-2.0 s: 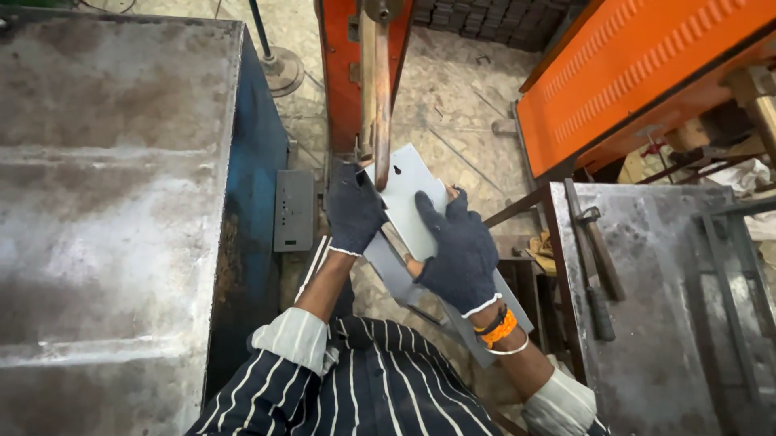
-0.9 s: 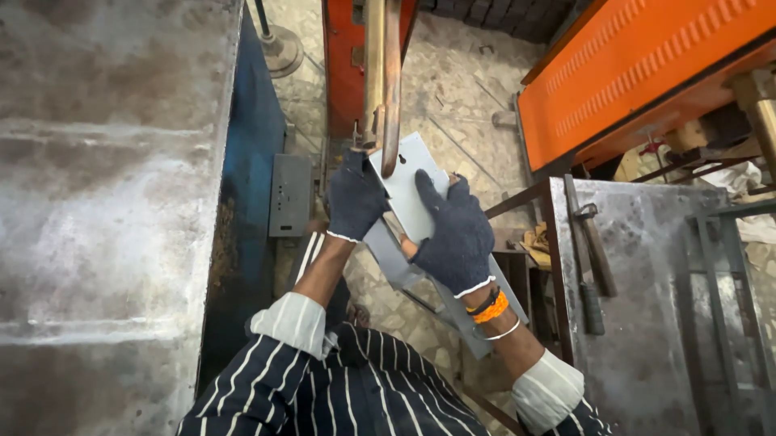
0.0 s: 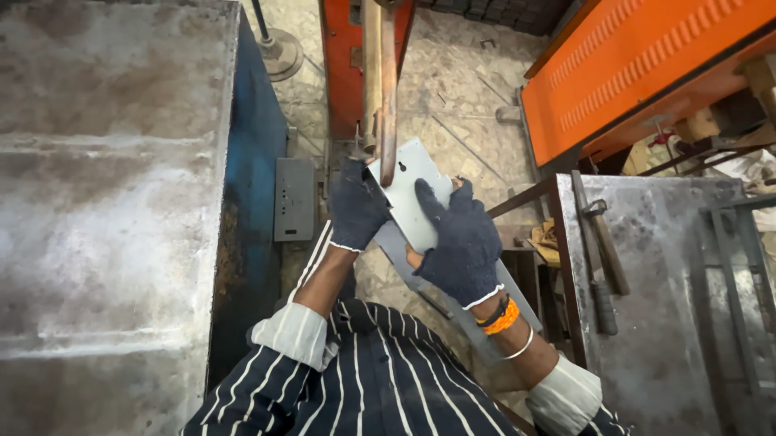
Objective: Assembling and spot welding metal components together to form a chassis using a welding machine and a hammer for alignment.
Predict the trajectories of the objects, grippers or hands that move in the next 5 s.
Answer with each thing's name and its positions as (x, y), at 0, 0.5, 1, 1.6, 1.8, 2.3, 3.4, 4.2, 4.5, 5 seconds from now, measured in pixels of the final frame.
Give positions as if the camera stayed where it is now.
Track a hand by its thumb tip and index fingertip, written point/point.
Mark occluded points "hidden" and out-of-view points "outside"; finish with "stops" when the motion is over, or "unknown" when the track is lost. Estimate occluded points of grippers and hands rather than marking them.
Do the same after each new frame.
grey sheet-metal chassis frame: (434, 254) (433, 252) (433, 260) (429, 261) (433, 258) (439, 253) (463, 226) (428, 235) (428, 231) (425, 247)
left hand: (372, 170)/(372, 162) (377, 181)/(373, 162) (388, 181)/(374, 152) (409, 200)/(387, 155) (405, 204)/(389, 155) (413, 200)/(381, 153) (415, 207)/(368, 161) (387, 201)/(348, 129) (390, 192)/(346, 125) (389, 189)/(361, 125)
right hand: (411, 249)/(419, 181) (410, 243)/(418, 184) (407, 252)/(422, 184) (404, 251)/(428, 184) (410, 250)/(430, 183) (422, 243)/(426, 177) (447, 234)/(432, 174) (401, 233)/(407, 168) (403, 232)/(407, 168) (399, 235)/(414, 166)

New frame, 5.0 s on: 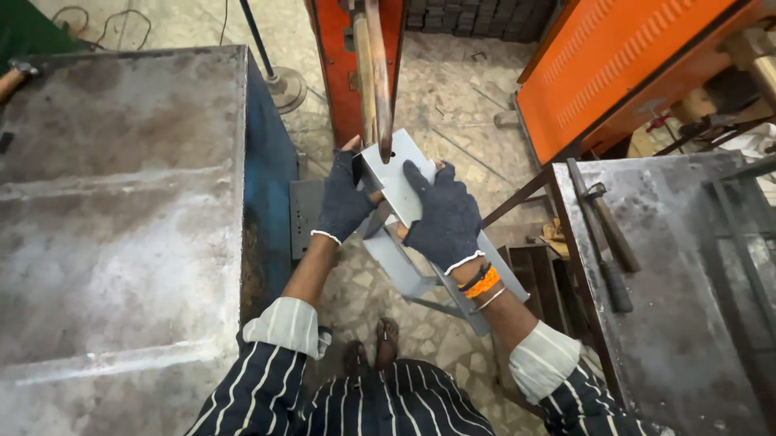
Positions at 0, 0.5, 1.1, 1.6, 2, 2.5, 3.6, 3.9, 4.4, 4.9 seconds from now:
grey sheet-metal chassis frame: (427, 240) (422, 275) (433, 332) (410, 321) (422, 260) (435, 242) (440, 229) (439, 235) (433, 255) (436, 301)
small flat metal strip: hidden hidden hidden (308, 246) (337, 221) (332, 207) (347, 194) hidden hidden hidden
left hand: (388, 191)/(356, 134) (381, 240)/(356, 192) (347, 278)/(354, 255) (304, 261)/(313, 268) (329, 235)/(336, 239) (328, 225)/(338, 227) (328, 214)/(335, 214) (325, 230)/(333, 228) (335, 247)/(340, 254) (306, 233)/(323, 240)
right hand: (401, 229)/(407, 164) (392, 279)/(404, 212) (396, 341)/(408, 275) (385, 322)/(400, 257) (404, 256)/(410, 191) (418, 239)/(409, 181) (419, 242)/(406, 185) (422, 239)/(409, 181) (417, 251)/(412, 191) (425, 333)/(423, 260)

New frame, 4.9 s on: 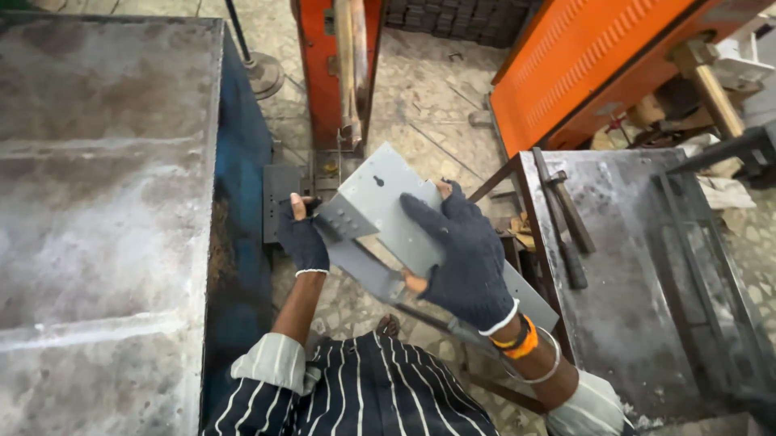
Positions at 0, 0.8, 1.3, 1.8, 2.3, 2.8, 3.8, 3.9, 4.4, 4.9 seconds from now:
grey sheet-metal chassis frame: (418, 254) (390, 252) (304, 222) (311, 233) (304, 233) (306, 243) (275, 309) (282, 296) (309, 220) (309, 191)
left hand: (292, 196)/(308, 205) (302, 184)/(308, 212) (381, 188)/(367, 212) (334, 179)/(314, 198) (377, 209)/(360, 223) outside/(38, 96) (322, 231)/(299, 254) (325, 219)/(297, 238) (328, 147)/(312, 165) (330, 114)/(314, 138)
right hand: (409, 273)/(408, 201) (460, 290)/(478, 213) (381, 261)/(384, 208) (384, 268)/(405, 257) (343, 265)/(357, 257) (348, 260)/(374, 266) (366, 250)/(358, 232) (368, 240)/(362, 221) (348, 191)/(379, 137) (349, 163)/(371, 119)

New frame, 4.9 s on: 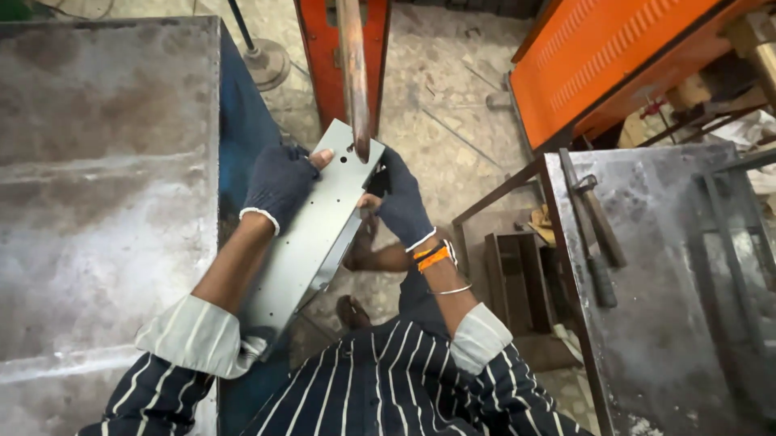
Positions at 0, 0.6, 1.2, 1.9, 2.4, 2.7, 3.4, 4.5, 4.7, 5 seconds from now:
grey sheet-metal chassis frame: (309, 236) (315, 239) (322, 237) stops
right hand: (352, 203)/(376, 150) (356, 199)/(371, 148) (379, 160)/(371, 146) (378, 161)/(370, 149) (380, 161)/(375, 149) (377, 167)/(374, 155) stops

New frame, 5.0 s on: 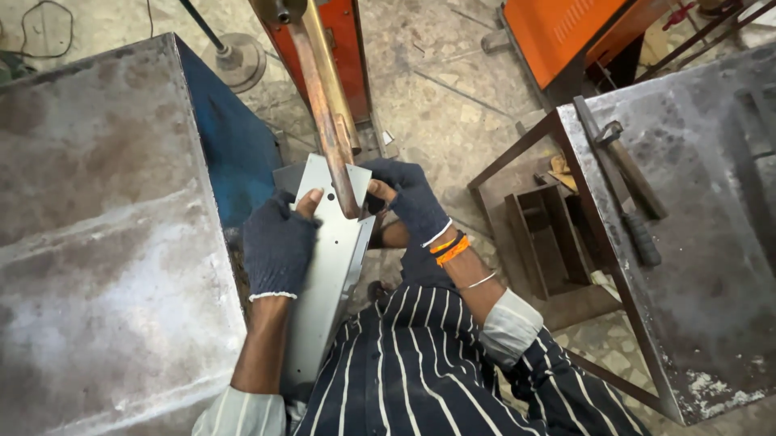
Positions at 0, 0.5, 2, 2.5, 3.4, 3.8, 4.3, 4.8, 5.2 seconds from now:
grey sheet-metal chassis frame: (325, 266) (324, 269) (330, 262) (331, 262) (320, 258) (306, 263) (292, 264) (266, 270) (267, 259)
left hand: (320, 190)/(301, 208) (320, 190)/(303, 213) (324, 184)/(306, 210) (321, 185)/(312, 207) (331, 177)/(320, 205) (327, 178)/(310, 203) (325, 176)/(309, 197) (317, 169)/(293, 195) (316, 170)/(293, 190)
right hand: (366, 183)/(358, 175) (366, 181)/(358, 171) (371, 178)/(363, 162) (375, 173)/(365, 170) (418, 154)/(378, 165) (410, 172)/(372, 168) (400, 194)/(372, 177) (377, 218)/(370, 191) (381, 236)/(374, 192)

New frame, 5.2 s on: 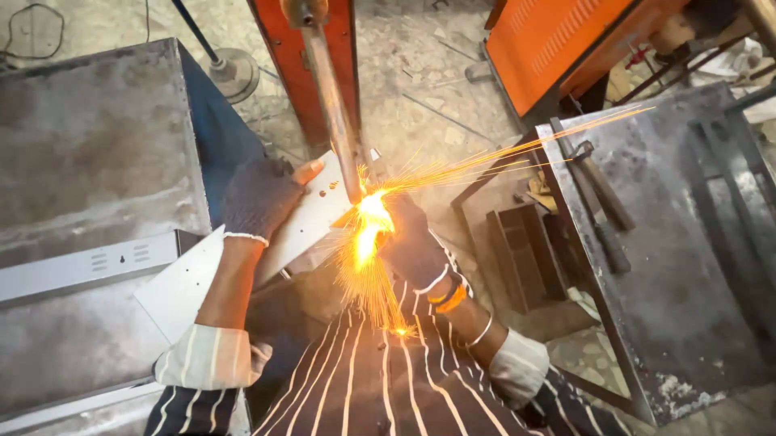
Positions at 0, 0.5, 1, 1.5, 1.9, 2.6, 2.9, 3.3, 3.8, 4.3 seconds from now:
grey sheet-metal chassis frame: (261, 248) (279, 279) (346, 333) (472, 318) (627, 390) outside outside outside outside outside
left hand: (316, 165)/(291, 185) (299, 165)/(281, 210) (381, 238)/(347, 278) (506, 236)/(458, 268) (559, 221)/(545, 216) (593, 170)/(573, 195) (621, 160)/(599, 178) (702, 230)/(683, 226) (727, 272)/(708, 273) (704, 269)/(685, 269)
right hand: (375, 233)/(371, 189) (381, 251)/(387, 201) (420, 293)/(414, 267) (505, 338)/(512, 326) (581, 371)/(611, 381) outside outside outside outside outside

